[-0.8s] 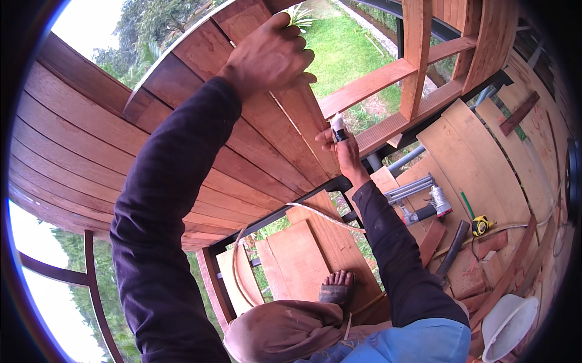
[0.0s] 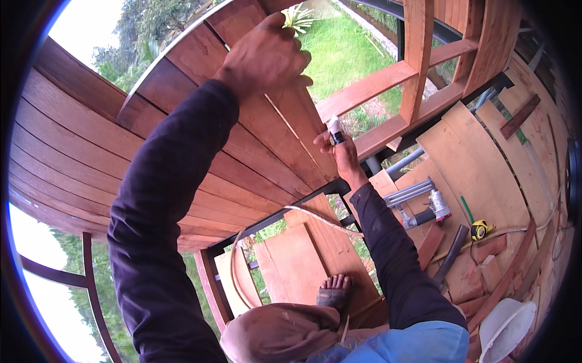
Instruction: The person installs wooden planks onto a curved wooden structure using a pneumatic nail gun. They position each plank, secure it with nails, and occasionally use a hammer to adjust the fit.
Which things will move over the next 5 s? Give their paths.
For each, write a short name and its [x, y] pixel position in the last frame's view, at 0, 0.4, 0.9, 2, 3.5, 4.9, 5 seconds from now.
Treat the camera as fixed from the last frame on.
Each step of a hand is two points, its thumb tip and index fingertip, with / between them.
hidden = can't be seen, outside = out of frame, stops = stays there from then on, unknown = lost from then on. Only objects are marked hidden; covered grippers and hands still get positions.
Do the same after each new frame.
reddish-brown wooden plank: [293, 109] [293, 105] [292, 105] [364, 192] [393, 201] [357, 214] [355, 219]
left hand: [306, 78]/[291, 60] [307, 81]/[291, 64] [306, 82]/[288, 64] [252, 198]/[235, 202] [405, 117]/[419, 135] [358, 118]/[358, 122] [360, 112]/[364, 118]
right hand: [336, 126]/[320, 138] [338, 126]/[323, 143] [337, 125]/[322, 142] [426, 186]/[408, 163] [388, 197]/[368, 177] [357, 194]/[352, 174] [362, 185]/[347, 171]

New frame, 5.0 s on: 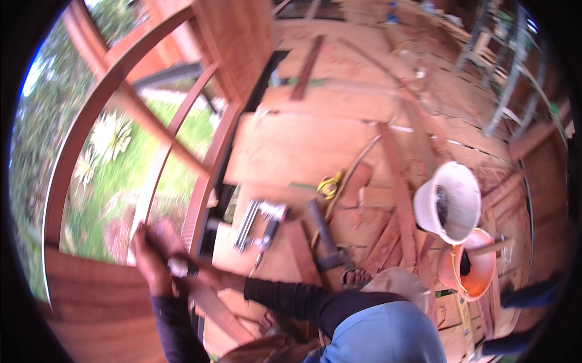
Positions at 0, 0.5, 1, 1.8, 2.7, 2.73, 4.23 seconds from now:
reddish-brown wooden plank: [195, 286] [194, 281] [209, 244] [198, 236] [194, 245] [195, 245] [196, 263]
left hand: [135, 225]/[143, 224] [139, 224]/[153, 227] [182, 265]/[181, 257] [186, 272]/[164, 244] [191, 304]/[168, 283] [194, 305]/[171, 284] [216, 304]/[228, 297]
right hand: [177, 264]/[167, 261] [178, 254]/[171, 273] [208, 208]/[188, 220] [244, 196]/[226, 191] [261, 185]/[225, 182] [261, 183]/[224, 180] [208, 202]/[181, 202]

